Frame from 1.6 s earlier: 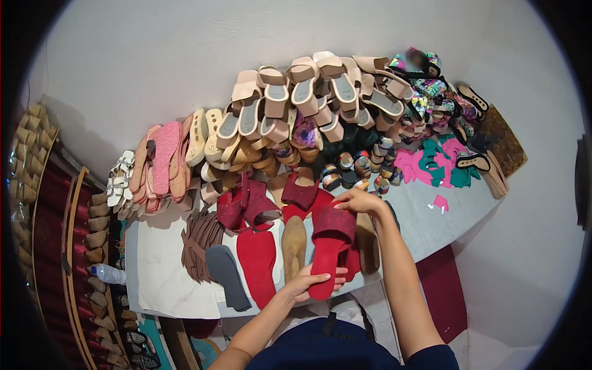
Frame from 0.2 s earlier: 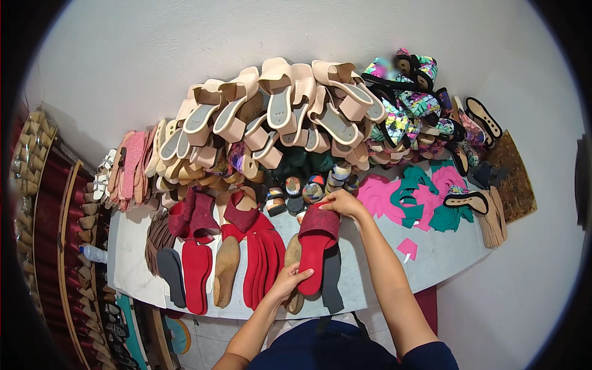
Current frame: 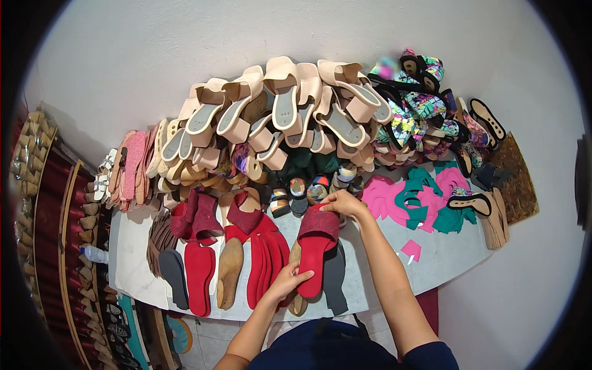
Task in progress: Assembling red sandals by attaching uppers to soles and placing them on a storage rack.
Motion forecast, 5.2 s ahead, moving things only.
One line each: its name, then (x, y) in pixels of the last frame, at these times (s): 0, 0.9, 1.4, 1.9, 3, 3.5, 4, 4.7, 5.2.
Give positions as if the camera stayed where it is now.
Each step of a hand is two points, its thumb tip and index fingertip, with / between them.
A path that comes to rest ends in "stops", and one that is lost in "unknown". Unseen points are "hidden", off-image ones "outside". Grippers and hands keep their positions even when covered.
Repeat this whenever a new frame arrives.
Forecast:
red sandal with maroon strap: (314, 250) (302, 260) (299, 256) (294, 255) (352, 251) (359, 243) (367, 246) (366, 249) (365, 254)
multicolored block heel: hidden hidden (327, 220) (327, 236) (370, 272) (370, 284) (370, 288) hidden hidden
left hand: (313, 272)/(314, 262) (299, 268)/(297, 250) (296, 267)/(293, 248) (291, 266)/(287, 246) (355, 259)/(346, 245) (361, 250)/(352, 237) (368, 251)/(360, 238) (367, 254)/(361, 242) (366, 258)/(361, 247)
right hand: (321, 210)/(319, 206) (303, 220)/(300, 213) (321, 214)/(320, 207) (334, 248)/(332, 232) (381, 277)/(376, 262) (370, 284)/(373, 259) (372, 273)/(370, 271) (370, 276)/(372, 273) (371, 279)/(372, 274)

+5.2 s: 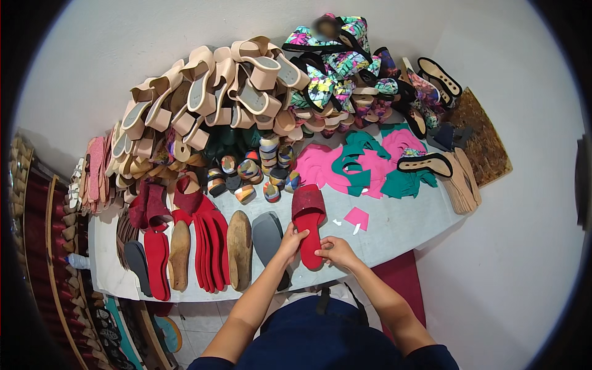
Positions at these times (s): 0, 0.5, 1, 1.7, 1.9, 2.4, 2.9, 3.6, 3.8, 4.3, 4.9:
left hand: (308, 230)/(304, 219) (307, 231)/(303, 223) (305, 253)/(301, 250) (305, 256)/(304, 256) (301, 250)/(290, 241) (310, 256)/(301, 243) (308, 258)/(304, 261) (283, 213)/(283, 214) (289, 215)/(290, 212) (289, 220)/(288, 217) (301, 231)/(300, 234)
right hand: (316, 252)/(319, 247) (316, 253)/(319, 246) (317, 254)/(318, 249) (317, 253)/(319, 248) (325, 231)/(326, 229) (326, 227)/(326, 226) (317, 259)/(322, 253) (322, 205)/(320, 202) (317, 209)/(316, 202) (315, 214)/(319, 205) (314, 218)/(316, 223)

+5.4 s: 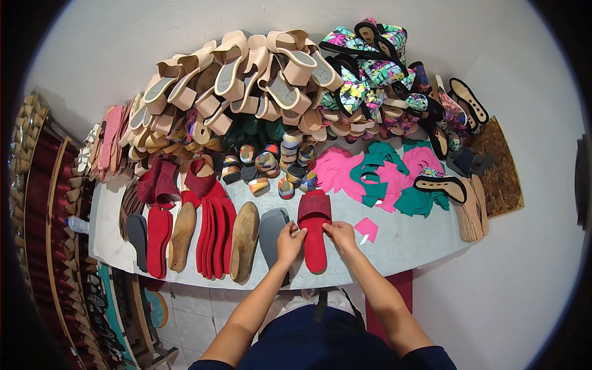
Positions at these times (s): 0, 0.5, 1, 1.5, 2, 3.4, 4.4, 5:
left hand: (304, 229)/(293, 224) (308, 225)/(297, 209) (305, 218)/(295, 206) (300, 221)/(297, 209) (302, 229)/(296, 224) (317, 254)/(305, 259) (320, 255)/(304, 252) (305, 233)/(304, 230)
right hand: (323, 226)/(325, 228) (325, 221)/(329, 210) (327, 194)/(328, 190) (317, 194)/(317, 191) (338, 209)/(337, 206) (317, 232)/(318, 237) (316, 230)/(318, 232) (319, 228)/(319, 227)

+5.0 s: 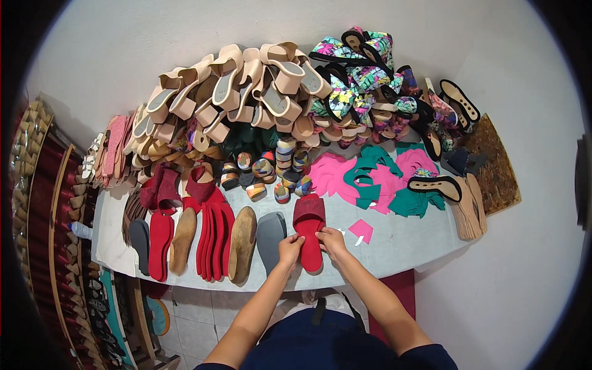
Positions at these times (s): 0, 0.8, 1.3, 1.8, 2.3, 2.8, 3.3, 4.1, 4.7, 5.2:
red sandal with maroon strap: (310, 232) (310, 231) (312, 230) (310, 231) (268, 247) (163, 306) (119, 344) (66, 332) stops
left hand: (302, 236)/(301, 234) (320, 264)/(304, 253) (318, 262)/(309, 250) (318, 266)/(314, 253) (281, 284)/(276, 267) (185, 331)/(178, 317) (137, 359)/(137, 357) (71, 341)/(76, 349) unknown
right hand: (316, 231)/(315, 230) (312, 237)/(312, 237) (314, 236)/(315, 233) (329, 214)/(322, 202) (271, 194)/(269, 199) (146, 261)/(147, 262) (97, 318)/(99, 318) unknown

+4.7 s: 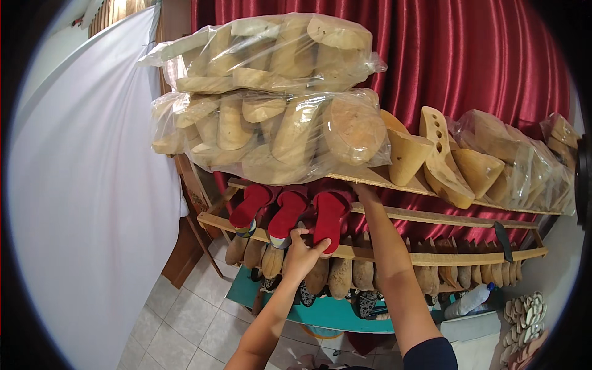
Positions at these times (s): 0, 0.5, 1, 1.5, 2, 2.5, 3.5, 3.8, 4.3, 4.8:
left hand: (328, 240)/(305, 230) (331, 241)/(313, 235) (339, 247)/(313, 233) (341, 247)/(315, 232) (342, 248)/(315, 231) (317, 255)/(307, 239) (333, 256)/(315, 232) (329, 256)/(314, 233) (320, 267)/(315, 248) (337, 306)/(336, 290)
right hand: (350, 170)/(355, 161) (343, 172)/(348, 163) (341, 175)/(346, 165) (340, 176)/(343, 167) (341, 183)/(343, 173) (344, 196)/(344, 193) (339, 233)/(341, 222) (342, 234)/(342, 222) (349, 251)/(355, 232) (346, 301)/(359, 281)

